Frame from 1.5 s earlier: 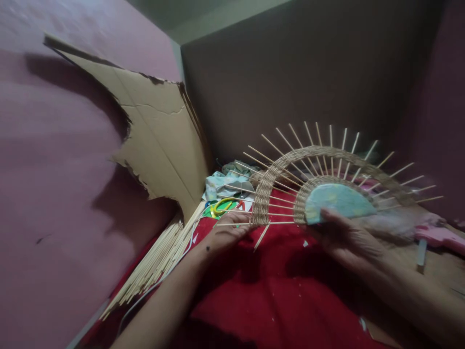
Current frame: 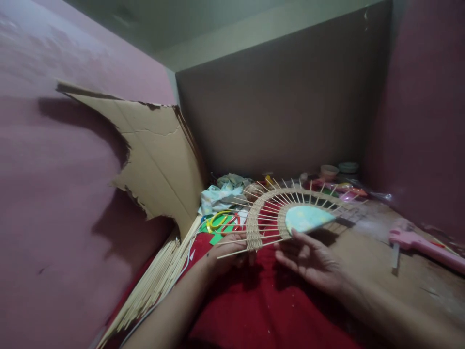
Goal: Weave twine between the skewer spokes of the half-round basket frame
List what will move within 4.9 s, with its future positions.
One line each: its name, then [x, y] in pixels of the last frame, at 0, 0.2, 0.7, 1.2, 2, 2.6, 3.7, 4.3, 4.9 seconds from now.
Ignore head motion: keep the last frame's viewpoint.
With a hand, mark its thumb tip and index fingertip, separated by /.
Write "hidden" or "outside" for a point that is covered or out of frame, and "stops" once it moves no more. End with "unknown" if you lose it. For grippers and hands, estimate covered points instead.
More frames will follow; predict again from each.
strand of jute twine: hidden hidden hidden hidden [239, 251] [237, 245] [241, 238] stops
left hand: [255, 246]/[255, 256] [257, 244]/[261, 248] [262, 251]/[271, 245] [263, 253]/[271, 250] [225, 250]/[225, 256] [224, 237]/[222, 242] [229, 222]/[226, 227] [228, 218]/[226, 221] [234, 218]/[230, 220]
right hand: [289, 234]/[289, 235] [266, 245]/[263, 254] [260, 240]/[256, 242] [257, 247]/[255, 248] [259, 250]/[260, 252] [261, 253]/[261, 250] [261, 259]/[262, 247] [262, 258]/[260, 247] [262, 257]/[259, 242]

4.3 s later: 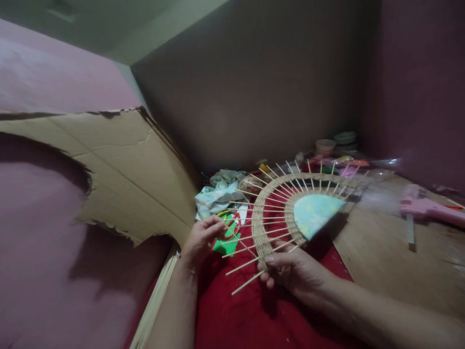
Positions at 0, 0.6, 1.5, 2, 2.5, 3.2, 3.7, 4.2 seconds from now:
strand of jute twine: [242, 242] [244, 240] [244, 233] [242, 234] [238, 225] [238, 228] [246, 223] [246, 224]
left hand: [225, 223]/[224, 226] [231, 222]/[228, 225] [235, 211]/[232, 213] [224, 212]/[222, 211] [222, 205]/[224, 208] [231, 201]/[228, 208] [256, 206]/[250, 206] [254, 206]/[250, 208]
right hand: [268, 264]/[264, 248] [269, 263]/[263, 243] [269, 268]/[259, 248] [269, 269]/[258, 251] [269, 268]/[258, 248] [268, 268]/[257, 251] [269, 271]/[257, 256] [268, 271]/[259, 252]

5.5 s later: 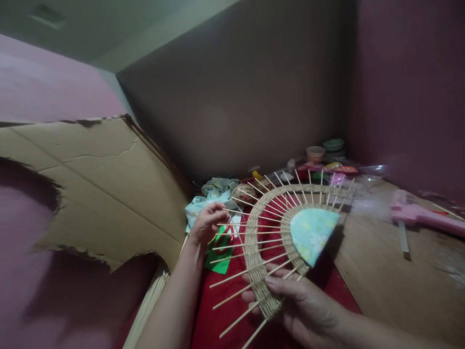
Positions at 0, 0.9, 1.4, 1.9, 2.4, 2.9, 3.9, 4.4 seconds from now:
half-round woven basket frame with skewer spokes: [291, 223] [291, 222] [292, 222] [291, 222] [292, 221] [292, 222] [291, 216] [280, 237]
strand of jute twine: [235, 228] [232, 229] [234, 225] [236, 221] [238, 217] [243, 224] hidden hidden
left hand: [228, 213]/[224, 209] [226, 206]/[222, 203] [259, 215]/[255, 206] [254, 214]/[252, 207] [238, 214]/[236, 208] [242, 221]/[237, 232] [243, 205]/[238, 211] [239, 231]/[242, 239]
right hand: [265, 280]/[257, 270] [266, 285]/[259, 274] [268, 289]/[258, 275] [269, 290]/[258, 277] [268, 289]/[256, 273] [266, 288]/[253, 270] [260, 305]/[248, 314] [279, 245]/[264, 241]

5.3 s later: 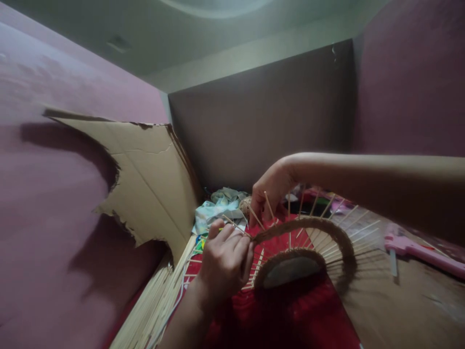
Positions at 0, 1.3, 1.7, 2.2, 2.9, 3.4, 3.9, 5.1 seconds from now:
half-round woven basket frame with skewer spokes: [291, 251] [300, 250] [298, 248] [295, 247] [296, 244] [298, 245] stops
strand of jute twine: [251, 223] [271, 210] [269, 200] [277, 202] [288, 210] [302, 211] [302, 195] [317, 212]
left hand: [252, 244]/[251, 249] [270, 226]/[275, 225] [271, 222]/[275, 228] [270, 223]/[273, 226] [268, 222]/[266, 220] [293, 219]/[293, 215] [292, 216]/[292, 214] [306, 218]/[296, 206]
right hand: [270, 225]/[255, 230] [280, 217]/[281, 216] [271, 180]/[274, 182] [285, 181]/[290, 183] [317, 199]/[308, 203] [320, 201]/[312, 207] [312, 176]/[312, 179] [330, 212]/[319, 212]

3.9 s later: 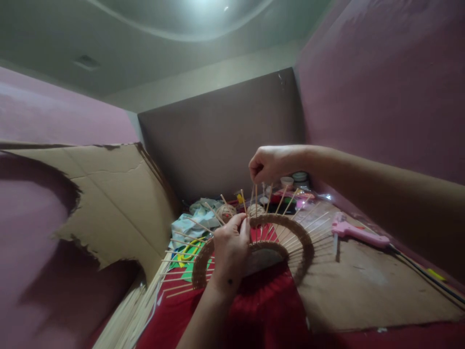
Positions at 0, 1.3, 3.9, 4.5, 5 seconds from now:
half-round woven basket frame with skewer spokes: [254, 242] [255, 240] [245, 236] stops
strand of jute twine: [251, 200] [271, 212] [244, 255] [249, 239] [250, 236]
left hand: [247, 219]/[250, 217] [260, 219]/[254, 209] [245, 214]/[246, 219] stops
right hand: [258, 183]/[258, 185] [279, 211]/[274, 212] [237, 317]/[236, 310] [250, 271]/[256, 279] [258, 249]/[258, 263]

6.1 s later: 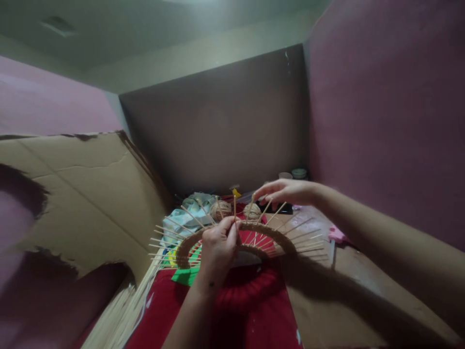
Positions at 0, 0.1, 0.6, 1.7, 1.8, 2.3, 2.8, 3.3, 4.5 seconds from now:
strand of jute twine: [248, 230] [249, 227] [255, 212] [259, 222] [260, 222] [266, 222] [281, 213] [269, 221] [277, 218]
left hand: [238, 222]/[242, 226] [237, 222]/[242, 225] [237, 221]/[243, 225] [239, 225]/[236, 211] [248, 230]/[247, 215] [257, 223]/[256, 223] [255, 220]/[253, 221] [252, 221]/[253, 222] [261, 223]/[260, 223]
right hand: [268, 202]/[257, 200] [263, 217]/[251, 215] [270, 203]/[271, 206] [275, 226]/[269, 226] [276, 226]/[269, 226] [279, 224]/[274, 223] [302, 209]/[305, 208] [283, 226]/[282, 225] [294, 219]/[293, 219]

